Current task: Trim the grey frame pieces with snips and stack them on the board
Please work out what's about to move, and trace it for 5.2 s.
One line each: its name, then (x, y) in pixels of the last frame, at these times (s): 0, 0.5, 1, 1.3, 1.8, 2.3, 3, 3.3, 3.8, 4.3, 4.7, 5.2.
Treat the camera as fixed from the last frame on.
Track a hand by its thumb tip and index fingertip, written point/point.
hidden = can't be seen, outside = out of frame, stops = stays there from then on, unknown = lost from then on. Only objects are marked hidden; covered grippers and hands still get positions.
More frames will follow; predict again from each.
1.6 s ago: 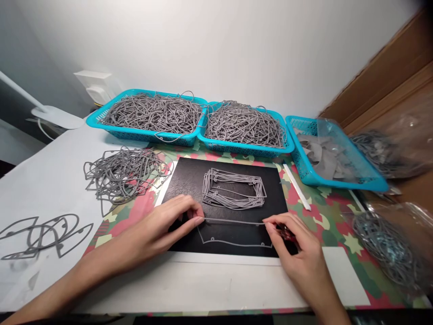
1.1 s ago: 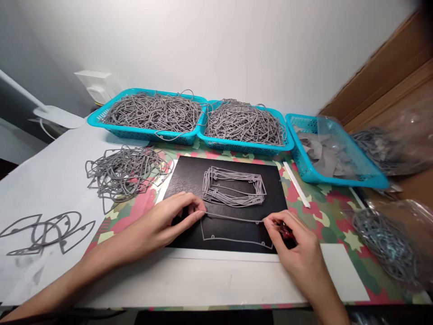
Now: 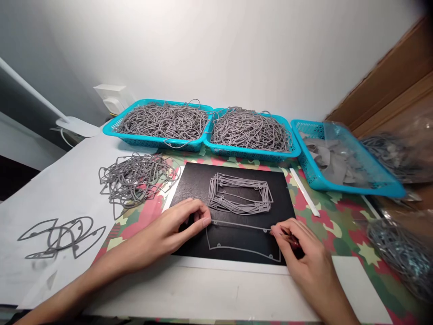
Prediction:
red-handled snips: (292, 240) (290, 240) (290, 241) (290, 240) (290, 241) (290, 240) (289, 239) (292, 240) (303, 244) (316, 244) (314, 242) (291, 255)
grey frame piece: (243, 240) (242, 239) (242, 240) (242, 240) (242, 240) (243, 241) (242, 233) (242, 235) (245, 238) (262, 233) stops
left hand: (210, 219)/(207, 226) (210, 219)/(205, 227) (210, 219)/(206, 226) (210, 219)/(206, 226) (211, 219)/(207, 227) (211, 220)/(207, 227) (266, 258)/(267, 261) (266, 260)/(265, 264) (269, 259)/(272, 260) (264, 247)/(257, 254) (261, 246)/(262, 252) (268, 245)/(267, 254)
right hand: (276, 228)/(277, 241) (275, 229)/(279, 243) (274, 228)/(280, 244) (273, 228)/(279, 244) (275, 229)/(280, 244) (275, 229)/(278, 242) (275, 229)/(277, 241) (278, 229)/(279, 241) (285, 231)/(283, 241) (295, 224)/(293, 230) (296, 239)/(296, 211) (288, 257)/(281, 246)

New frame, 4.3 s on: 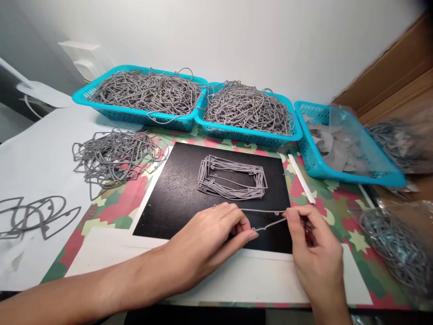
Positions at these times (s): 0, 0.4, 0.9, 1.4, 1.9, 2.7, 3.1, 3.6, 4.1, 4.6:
red-handled snips: (308, 232) (307, 230) (281, 242) (276, 241) (277, 240) (277, 238) (276, 238) (282, 238) (278, 239) (278, 238)
left hand: (254, 233)/(245, 240) (251, 232)/(251, 238) (258, 232)/(256, 241) (258, 230)/(256, 241) (260, 227)/(259, 238) (261, 227)/(260, 239) (261, 227)/(260, 240) (261, 227)/(260, 239) stops
right hand: (288, 211)/(286, 217) (287, 226)/(291, 198) (277, 244)/(272, 232) (274, 241)/(268, 230) (276, 242)/(269, 229) (277, 240)/(269, 229) (275, 239)/(269, 230) (280, 239)/(273, 232) (276, 239)/(270, 232) (276, 238)/(270, 233)

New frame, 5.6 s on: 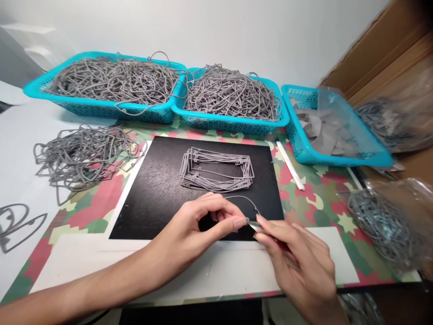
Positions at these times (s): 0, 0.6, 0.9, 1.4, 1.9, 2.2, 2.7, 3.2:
red-handled snips: (265, 231) (263, 232) (262, 233) (261, 233) (261, 232) (261, 232) (275, 236) (264, 232)

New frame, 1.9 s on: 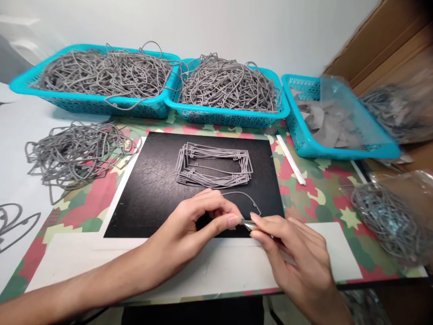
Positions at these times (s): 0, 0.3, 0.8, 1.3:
red-handled snips: (260, 229) (259, 229) (274, 233) (262, 229)

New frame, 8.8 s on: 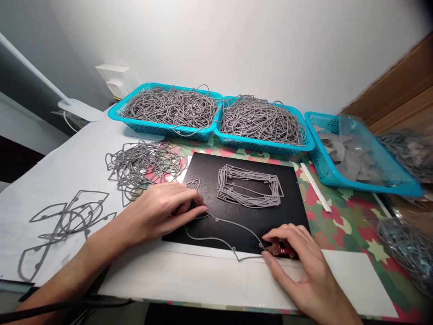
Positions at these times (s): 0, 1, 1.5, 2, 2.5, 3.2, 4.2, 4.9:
red-handled snips: (279, 249) (284, 246) (268, 249) (301, 190) (284, 175) (271, 199) (273, 203) (264, 219)
grey frame piece: (227, 237) (227, 240) (222, 235) (253, 193) (248, 186) (250, 188) hidden hidden
left hand: (204, 207)/(199, 212) (209, 217)/(206, 220) (204, 208)/(208, 209) (232, 169)/(229, 172) (232, 170)/(231, 170) (241, 203)/(240, 195) (207, 172)/(207, 165) (201, 235)/(194, 241)
right hand: (269, 249)/(268, 245) (272, 243)/(269, 238) (263, 241)/(264, 249) (280, 184)/(283, 191) (272, 174)/(273, 177) (267, 196)/(262, 202) (268, 200)/(259, 198) (275, 211)/(256, 209)

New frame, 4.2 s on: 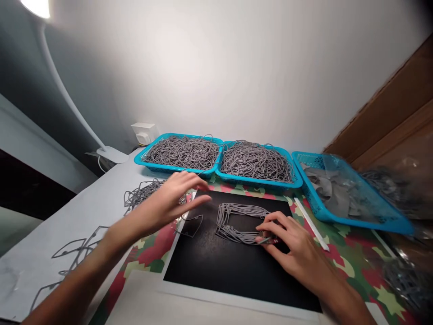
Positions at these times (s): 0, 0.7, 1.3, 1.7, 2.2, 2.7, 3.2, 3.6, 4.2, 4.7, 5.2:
red-handled snips: (269, 240) (260, 257) (220, 273) (274, 281) (292, 280) (283, 281) (283, 284) (302, 292) (305, 281) (292, 282) (288, 226)
grey frame piece: hidden (198, 264) (197, 267) (219, 265) (224, 267) (223, 267) (225, 263) (231, 261) (237, 273) (240, 276) (245, 227)
left hand: (209, 210)/(208, 203) (201, 275)/(194, 282) (182, 229)/(182, 229) (206, 247)/(203, 248) (209, 246)/(203, 244) (208, 244)/(203, 246) (209, 241)/(210, 243) (206, 239)/(209, 242) (205, 246)/(203, 251) (211, 253)/(205, 257) (225, 217)/(222, 213)
right hand: (265, 237)/(256, 234) (270, 248)/(252, 246) (234, 277)/(218, 272) (265, 272)/(259, 273) (271, 263)/(269, 268) (264, 265)/(267, 271) (283, 278)/(270, 276) (280, 273)/(276, 270) (280, 266)/(282, 267) (276, 272)/(271, 273) (274, 223)/(273, 227)

